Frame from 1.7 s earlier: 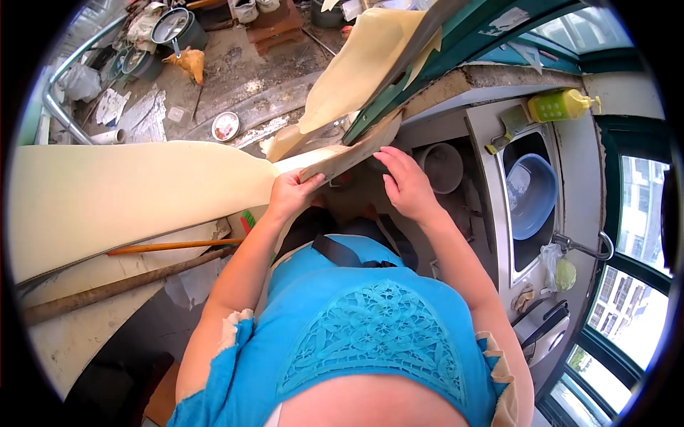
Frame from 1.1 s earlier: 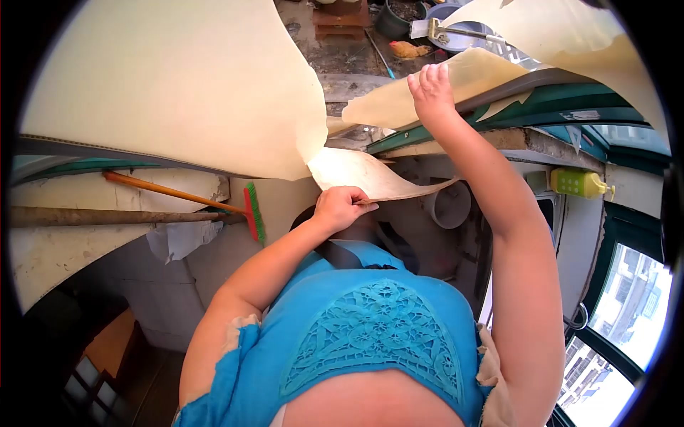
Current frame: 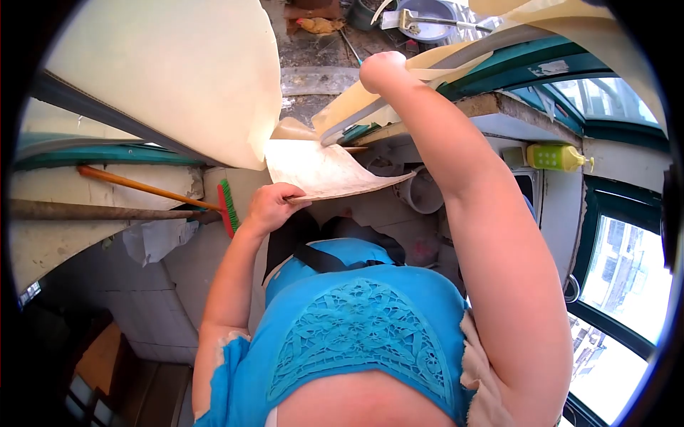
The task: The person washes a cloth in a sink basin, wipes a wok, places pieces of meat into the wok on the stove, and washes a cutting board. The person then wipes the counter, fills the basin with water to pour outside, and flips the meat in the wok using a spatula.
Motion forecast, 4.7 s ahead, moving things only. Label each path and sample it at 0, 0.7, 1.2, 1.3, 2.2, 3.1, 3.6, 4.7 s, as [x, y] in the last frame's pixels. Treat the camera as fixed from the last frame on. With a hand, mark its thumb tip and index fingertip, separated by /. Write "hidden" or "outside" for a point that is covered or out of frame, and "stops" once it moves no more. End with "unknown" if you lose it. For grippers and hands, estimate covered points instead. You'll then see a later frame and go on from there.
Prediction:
thin wooden board: [326, 172] [323, 132] [342, 149] [344, 150] [344, 150] [341, 142] [349, 147] [349, 147]
left hand: [306, 202]/[304, 197] [338, 161]/[334, 142] [323, 179]/[307, 147] [317, 181]/[299, 151] [318, 240]/[311, 232] [270, 215]/[261, 219] [265, 215]/[265, 222] [364, 303]/[359, 293]
right hand: [376, 78]/[375, 78] [370, 144]/[356, 132] [452, 184]/[448, 174] [465, 190]/[460, 181] [474, 225]/[470, 215] [402, 162]/[389, 147] [371, 227]/[362, 215] [377, 384]/[371, 376]

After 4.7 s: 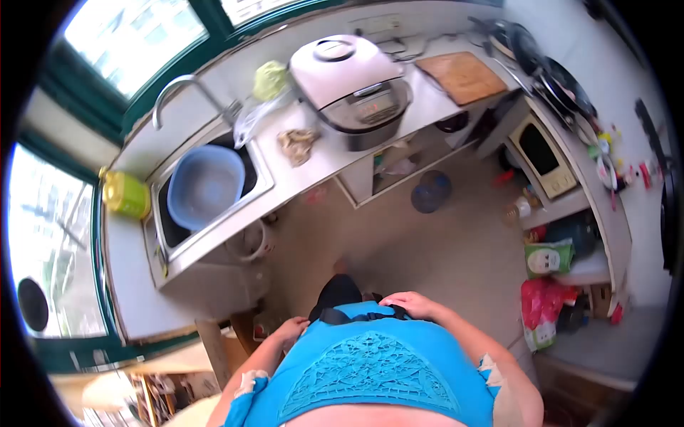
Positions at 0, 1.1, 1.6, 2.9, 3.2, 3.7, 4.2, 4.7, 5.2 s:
metal spatula: [498, 61] [498, 61] [498, 61] [498, 61] [498, 61] [498, 61] [498, 61] [505, 56] [598, 92]
left hand: [308, 325]/[307, 323] [439, 220]/[435, 221] [485, 182]/[482, 185] [512, 188]/[508, 190] [529, 188]/[525, 190] [530, 187]/[525, 189] [485, 218]/[483, 221] [464, 196]/[462, 198] [495, 155]/[493, 157]
right hand: [383, 304]/[378, 308] [551, 212]/[547, 218] unknown

